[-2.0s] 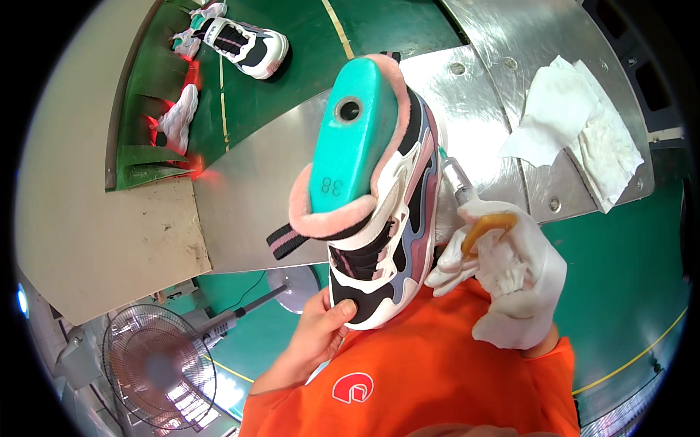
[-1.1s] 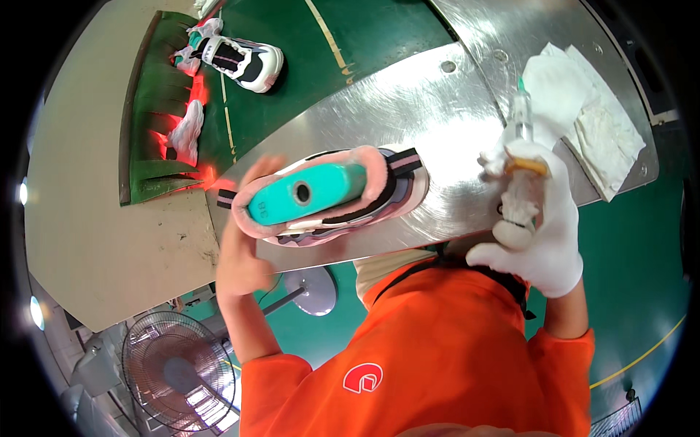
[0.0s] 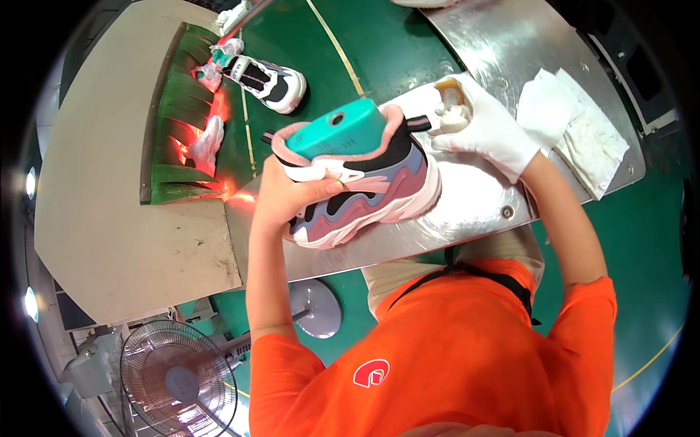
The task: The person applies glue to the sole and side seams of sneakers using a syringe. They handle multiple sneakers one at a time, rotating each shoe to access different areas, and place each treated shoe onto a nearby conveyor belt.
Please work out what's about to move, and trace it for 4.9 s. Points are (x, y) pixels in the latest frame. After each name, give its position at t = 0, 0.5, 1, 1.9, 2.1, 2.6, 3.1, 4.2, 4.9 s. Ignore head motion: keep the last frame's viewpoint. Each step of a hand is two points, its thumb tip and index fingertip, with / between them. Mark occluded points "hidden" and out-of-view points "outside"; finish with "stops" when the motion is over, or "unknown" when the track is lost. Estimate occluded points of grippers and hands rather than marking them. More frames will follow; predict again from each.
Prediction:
glue syringe with teal tip: (451, 104) (568, 141) (584, 164) (579, 135) (580, 152) (582, 155) (510, 184) (299, 194) (398, 165)
white, black and pink sneaker on teal last: (352, 180) (322, 80) (304, 77) stops
white, black and pink sneaker on teal last: hidden outside outside (412, 39) (329, 129) (328, 199) (295, 225) (261, 232) (267, 225)
white, black and pink sneaker on teal last: hidden outside outside (475, 65) stops
left hand: (341, 183)/(311, 127) (302, 46)/(302, 52) outside (434, 51)/(398, 24) (350, 139)/(308, 132) (367, 201)/(334, 137) (307, 248)/(298, 233) (330, 295)/(325, 259) (324, 278)/(322, 256)
right hand: (437, 140)/(435, 89) (527, 173)/(564, 127) (531, 210)/(572, 166) (547, 150)/(577, 122) (540, 173)/(573, 137) (555, 179)/(582, 137) (538, 257)/(525, 180) (276, 151)/(313, 184) (477, 106)/(418, 148)

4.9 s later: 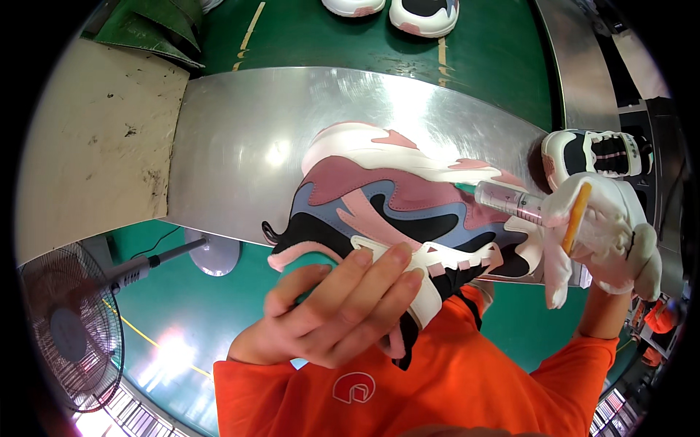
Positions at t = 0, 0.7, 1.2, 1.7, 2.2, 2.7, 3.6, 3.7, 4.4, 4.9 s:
glue syringe with teal tip: (527, 208) (549, 216) (558, 225) (547, 237) (553, 252) (562, 267) (526, 249) (517, 244) (520, 235) (540, 246)
white, black and pink sneaker on teal last: (399, 219) (422, 217) (434, 219) (442, 224) (425, 233) (434, 229) (474, 201) (470, 187) (467, 164) (476, 174)
left hand: (403, 310)/(401, 273) (396, 304)/(398, 263) (372, 271)/(390, 259) (380, 285)/(386, 257) (397, 299)/(385, 283) (392, 297)/(390, 281) (420, 247)/(431, 186) (421, 227)/(430, 161) (442, 149)/(403, 89) (440, 185)/(409, 119)
right hand: (636, 261)/(582, 233) (638, 274)/(606, 232) (629, 273)/(594, 227) (593, 271)/(561, 226) (591, 317)/(561, 264) (599, 331)/(553, 265) (509, 353)/(525, 320) (494, 343)/(512, 293) (484, 330)/(512, 268) (496, 340)/(536, 275)

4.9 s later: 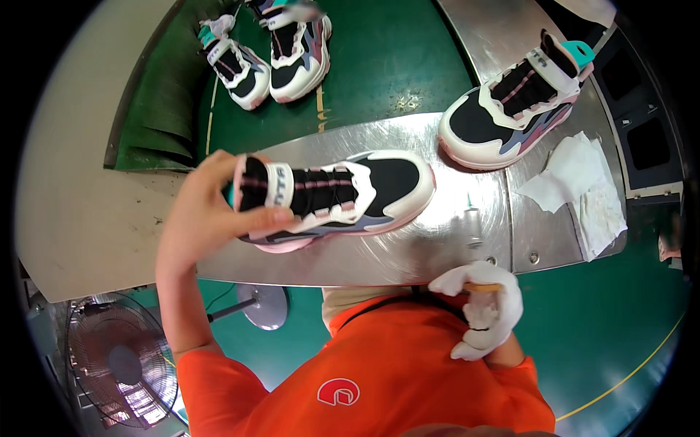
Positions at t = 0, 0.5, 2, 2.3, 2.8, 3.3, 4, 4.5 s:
glue syringe with teal tip: (475, 240) (585, 225) (364, 148) (333, 140) (376, 172) (412, 213) (470, 232) (473, 225)
white, black and pink sneaker on teal last: (328, 199) (325, 209) (301, 217) (307, 200) (315, 208) (322, 212) (342, 212) (325, 215)
left hand: (283, 221)/(264, 182) (423, 206)/(412, 177) (226, 145)/(247, 79) (212, 141)/(244, 101) (225, 143)/(253, 116) (229, 142)/(253, 117) (235, 141)/(260, 132) (235, 140)/(260, 143)
right hand: (444, 356)/(467, 276) (543, 267)/(575, 222) (528, 245)/(398, 153) (403, 159)/(362, 137) (446, 213)/(415, 174) (511, 283)/(433, 220) (554, 319)/(481, 240) (540, 293)/(484, 240)

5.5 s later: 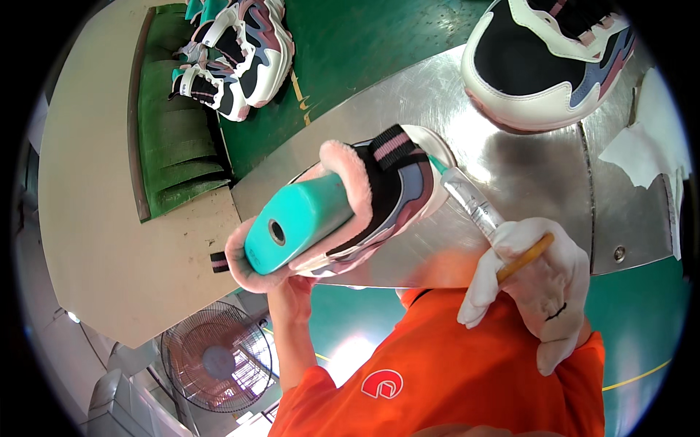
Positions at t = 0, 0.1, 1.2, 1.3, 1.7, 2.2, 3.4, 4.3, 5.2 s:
glue syringe with teal tip: (481, 212) (482, 212) (483, 225) (483, 226) (483, 241) (473, 272) (508, 219) (499, 209) (657, 189)
white, black and pink sneaker on teal last: (345, 208) (346, 206) (363, 205) (366, 207) (393, 209) (418, 203) (348, 219) (348, 221) (282, 5)
left hand: (267, 243)/(267, 227) (283, 261)/(293, 246) (326, 299)/(353, 279) (342, 308)/(366, 286) (393, 330)/(404, 294) (403, 330)/(417, 293) (313, 234)/(293, 161) (326, 236)/(293, 156) outside
right hand: (530, 377)/(517, 301) (524, 376)/(495, 266) (489, 362)/(491, 267) (483, 364)/(482, 259) (474, 355)/(480, 246) (468, 402)/(491, 248) (473, 299)/(471, 260) (455, 288)/(445, 262) (589, 219)/(651, 182)

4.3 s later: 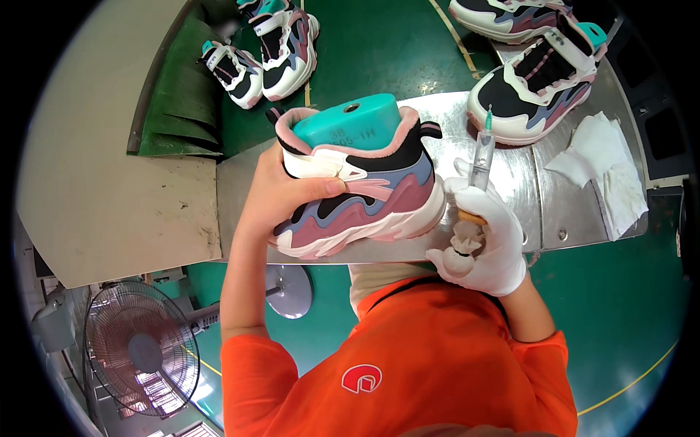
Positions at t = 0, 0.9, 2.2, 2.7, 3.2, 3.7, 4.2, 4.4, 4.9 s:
glue syringe with teal tip: (480, 173) (590, 197) (595, 206) (458, 179) (434, 174) (479, 181) (518, 184) (526, 186) (550, 188)
white, black and pink sneaker on teal last: (355, 186) (347, 30) (337, 50) stops
white, black and pink sneaker on teal last: (536, 85) (536, 85) (429, 222) (421, 216) (422, 220) (428, 223) (432, 223) stops
left hand: (343, 186)/(323, 127) (351, 9)/(314, 6) (374, 269)/(395, 246) (399, 269)/(427, 260) (417, 290)/(430, 271) (409, 277)/(428, 271) (401, 271)/(424, 265) (398, 272)/(425, 260) (396, 269)/(424, 258)
right hand: (441, 245)/(444, 204) (535, 220)/(585, 194) (589, 239)/(582, 201) (624, 178)/(482, 181) (545, 157)/(471, 183) (598, 209)/(508, 191) (639, 254)/(555, 194) (649, 250)/(568, 202) (680, 245)/(577, 199)

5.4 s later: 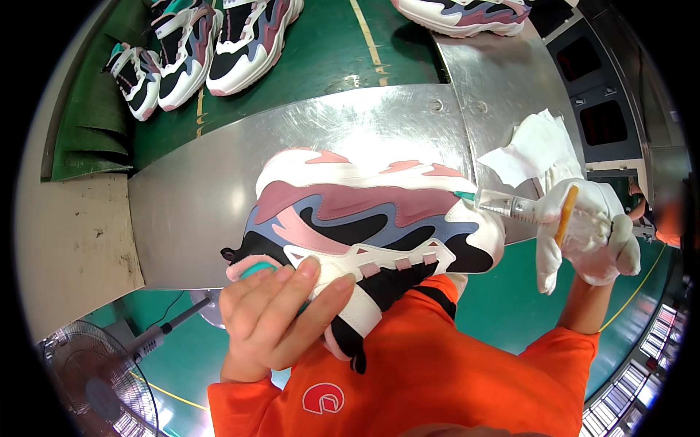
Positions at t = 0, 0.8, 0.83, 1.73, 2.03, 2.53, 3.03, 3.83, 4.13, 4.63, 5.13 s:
glue syringe with teal tip: (520, 209) (537, 221) (538, 221) (550, 242) (547, 250) (518, 236) (486, 214) (500, 211) (553, 218) (545, 217) (533, 245)
white, black and pink sneaker on teal last: (361, 235) (377, 229) (376, 228) (387, 218) (381, 216) (415, 192) (419, 160) (412, 143) (427, 174) (397, 210) (402, 208)
left hand: (319, 290)/(347, 281) (347, 292)/(341, 268) (348, 293)/(336, 270) (363, 288)/(345, 268) (359, 291)/(343, 268) (357, 258)/(355, 196) (375, 184)/(353, 113) (371, 112)/(342, 79) (369, 221)/(358, 156) (345, 271)/(335, 227) (360, 275)/(342, 224)
right hand: (639, 270)/(566, 238) (614, 278)/(575, 267) (613, 277)/(574, 266) (596, 293)/(544, 236) (588, 318)/(535, 247) (494, 347)/(514, 250) (453, 318)/(479, 249) (472, 312)/(494, 285) (497, 290)/(534, 243) (525, 270)/(540, 219) (568, 317)/(534, 251)

